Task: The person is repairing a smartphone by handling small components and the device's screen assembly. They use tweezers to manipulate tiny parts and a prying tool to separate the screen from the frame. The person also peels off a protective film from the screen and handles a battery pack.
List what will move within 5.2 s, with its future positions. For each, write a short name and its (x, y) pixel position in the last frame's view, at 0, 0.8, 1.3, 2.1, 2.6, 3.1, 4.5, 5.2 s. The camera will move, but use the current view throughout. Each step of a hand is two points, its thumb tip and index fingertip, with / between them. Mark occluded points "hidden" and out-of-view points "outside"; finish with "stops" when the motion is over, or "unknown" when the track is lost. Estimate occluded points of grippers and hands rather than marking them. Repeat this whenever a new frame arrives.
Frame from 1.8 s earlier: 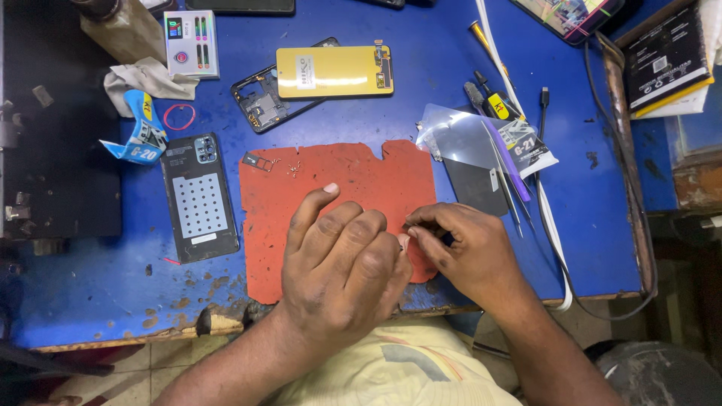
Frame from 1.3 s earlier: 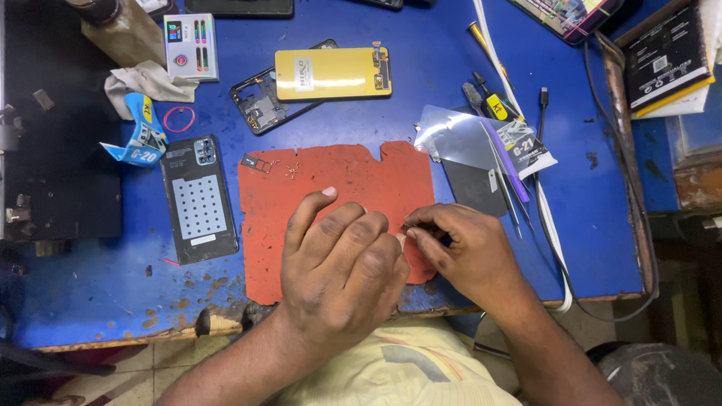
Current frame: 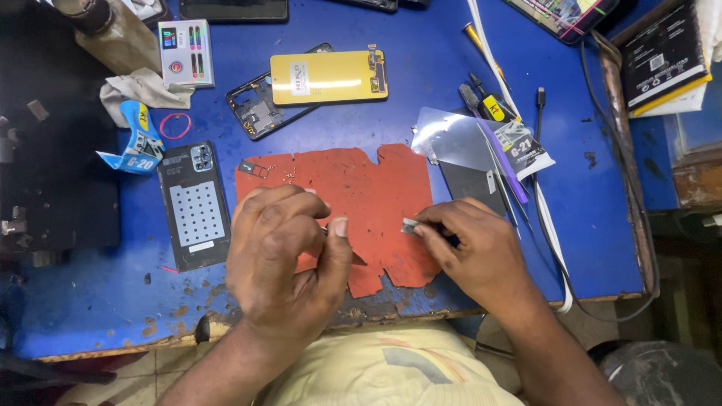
black smartphone screen and frame assembly: (338, 245) (307, 227) (328, 214) (338, 223) (336, 224) (336, 226) stops
left hand: (341, 215)/(318, 228) (342, 211)/(284, 195) (265, 168)/(245, 130) (272, 163)/(260, 132) (274, 165)/(262, 134) (270, 167)/(264, 137) (283, 230)/(345, 169) (293, 241)/(341, 189)
right hand: (420, 229)/(421, 218) (395, 228)/(394, 201) (368, 236)/(353, 212) (380, 244)/(357, 216) (376, 246)/(359, 220) (375, 251)/(359, 225) (396, 203)/(375, 191) (385, 215)/(365, 197)

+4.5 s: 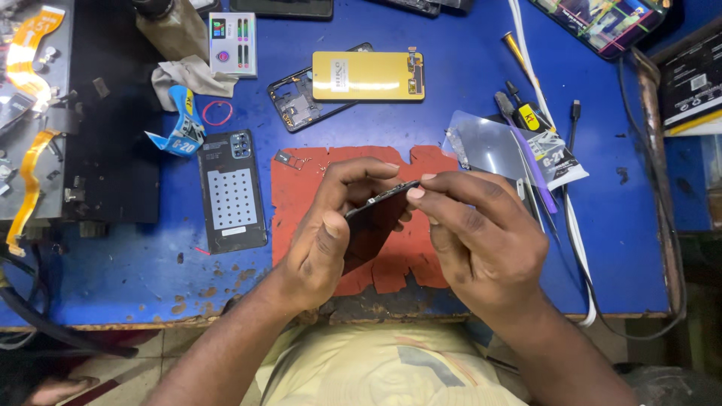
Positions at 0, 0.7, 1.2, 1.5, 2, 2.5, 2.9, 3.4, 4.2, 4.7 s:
clear plastic screen film: (490, 145) (490, 145) (490, 145) (490, 145) (490, 145) (490, 145) (490, 145) (490, 145) (504, 121) (515, 122)
left hand: (333, 222)/(386, 169) (337, 234)/(381, 188) (335, 242)/(380, 196) (356, 235)/(373, 186) (377, 228)/(365, 224) (389, 231)/(357, 214) (388, 220)/(362, 216) (391, 220)/(364, 221) (366, 232)/(368, 218) (357, 235)/(360, 225)
right hand: (435, 206)/(417, 192) (422, 217)/(408, 197) (425, 215)/(416, 207) (438, 212)/(427, 202) (417, 229)/(409, 215) (405, 233)/(395, 222) (472, 209)/(463, 205) (478, 221)/(476, 211) (516, 148)/(507, 120) (476, 199)/(513, 160)

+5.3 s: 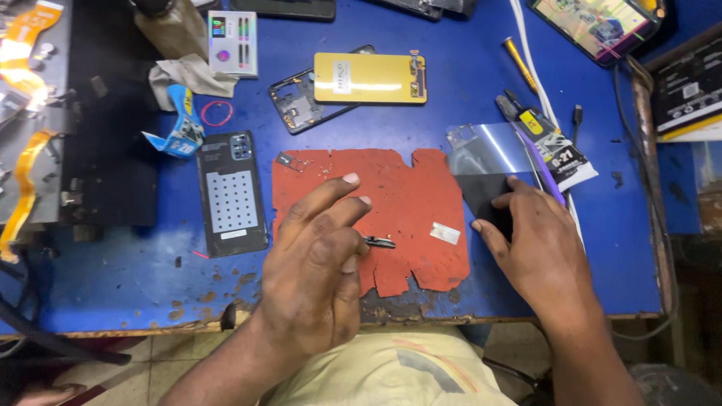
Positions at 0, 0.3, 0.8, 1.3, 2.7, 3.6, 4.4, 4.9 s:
black smartphone screen and frame assembly: (375, 242) (375, 244) (366, 234) (362, 253) (362, 282) (380, 263) (406, 255) (407, 260)
black prying card with gold PRO lettering: (487, 197) (473, 197) (475, 229) (478, 293) (358, 405) (349, 382) (347, 352) (348, 349)
clear plastic screen film: (496, 150) (475, 155) (429, 139) stops
left hand: (345, 249)/(353, 234) (348, 250)/(357, 241) (345, 221)/(350, 215) (338, 246)/(347, 237) (382, 316)/(387, 279) (343, 256)/(408, 208) (374, 271)/(443, 243) (379, 274)/(445, 242)
right hand: (478, 225)/(503, 198) (459, 228)/(484, 181) (494, 209)/(484, 178) (512, 239)/(544, 237) (441, 346)/(430, 311) (450, 282)/(446, 265) (448, 267)/(428, 240) (437, 273)/(430, 246)

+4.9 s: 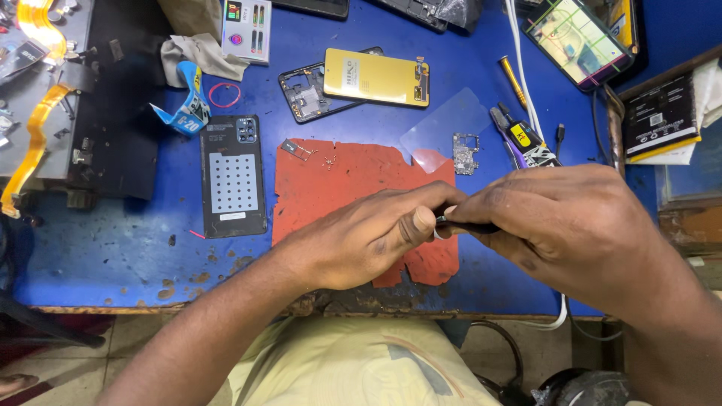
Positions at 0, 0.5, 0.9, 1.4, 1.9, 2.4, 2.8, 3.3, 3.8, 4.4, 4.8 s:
black smartphone screen and frame assembly: (439, 222) (434, 223) (436, 218) (438, 227) (428, 306) (333, 225) (331, 237) (340, 255) (342, 262) (333, 268) (345, 272)
black prying card with gold PRO lettering: (474, 227) (471, 239) (476, 224) (484, 241) (505, 289) (433, 303) (415, 305) (431, 314) (433, 312) (429, 325) (430, 327)
left hand: (429, 221)/(463, 216) (429, 240)/(471, 212) (427, 225)/(468, 210) (440, 251)/(469, 200) (427, 293)/(459, 294) (299, 261)/(339, 188) (289, 236)/(355, 222) (316, 262)/(369, 251) (336, 275)/(384, 261) (316, 279)/(372, 267) (300, 281)/(370, 260)
right hand: (465, 236)/(463, 209) (467, 249)/(457, 215) (466, 228)/(459, 204) (475, 251)/(479, 222) (490, 298)/(489, 282) (431, 248)/(434, 246) (419, 264)/(418, 260) (425, 284)/(427, 277) (421, 294)/(435, 288) (423, 301)/(434, 294) (434, 301)/(441, 292)

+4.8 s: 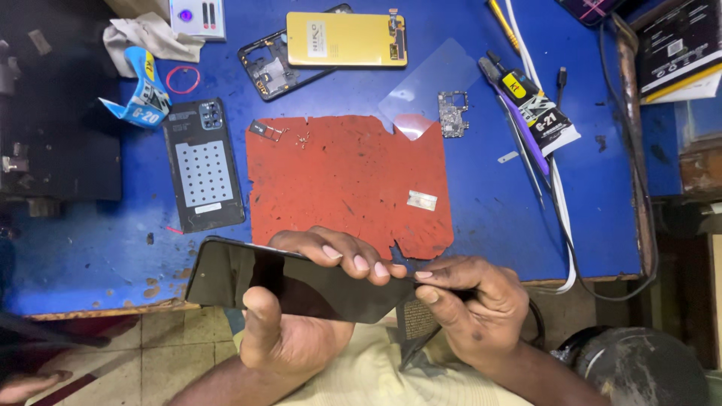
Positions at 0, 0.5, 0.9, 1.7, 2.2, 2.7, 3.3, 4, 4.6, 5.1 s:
black smartphone screen and frame assembly: (299, 282) (304, 282) (308, 282) (313, 283) (316, 287) (302, 259) (313, 264) (323, 285) (345, 299) (319, 304)
black prying card with gold PRO lettering: (420, 319) (415, 318) (418, 311) (421, 308) (425, 312) (430, 310) (421, 307) (433, 312) (439, 308) (407, 315)
left hand: (245, 299)/(330, 264) (231, 307)/(333, 262) (233, 314)/(336, 256) (242, 304)/(334, 257) (265, 293)/(349, 272) (205, 288)/(317, 189) (195, 239)/(278, 218) (230, 261)/(303, 252) (270, 269)/(335, 260) (252, 271)/(292, 258)
right hand: (425, 290)/(431, 280) (433, 288)/(439, 279) (443, 281)/(452, 273) (448, 277)/(459, 272) (444, 286)/(458, 280) (432, 270)/(441, 257) (422, 272)/(426, 263) (420, 291)/(430, 281) (400, 288)/(410, 276) (385, 311)/(392, 302)

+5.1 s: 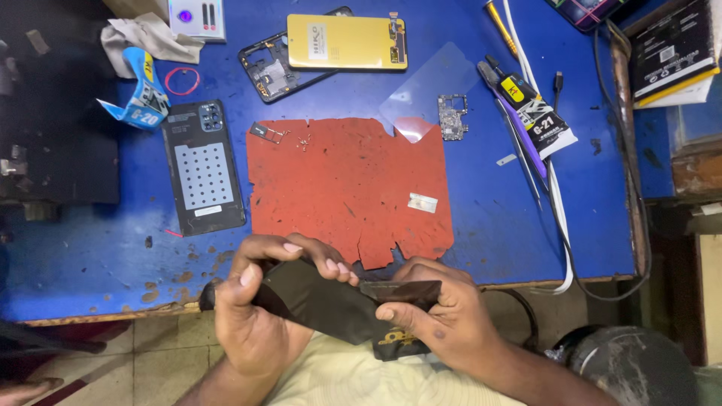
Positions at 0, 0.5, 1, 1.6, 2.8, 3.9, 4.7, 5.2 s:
black smartphone screen and frame assembly: (318, 302) (344, 310) (334, 320) (351, 322) (368, 330) (367, 324) (362, 328) (360, 331)
black prying card with gold PRO lettering: (403, 316) (415, 298) (399, 298) (412, 301) (444, 296) (456, 281) (434, 287) (430, 314)
left hand: (251, 270)/(291, 257) (287, 272)/(325, 262) (282, 283)/(322, 270) (306, 290)/(339, 285) (339, 304)/(366, 301) (352, 281)/(385, 277) (358, 278)/(387, 276) (359, 283)/(386, 279)
right hand: (382, 312)/(388, 303) (387, 299)/(397, 294) (374, 321)/(372, 297) (380, 313)/(384, 304) (400, 293)/(415, 291) (413, 291)/(416, 283) (403, 305)/(402, 286) (405, 342)/(418, 328)

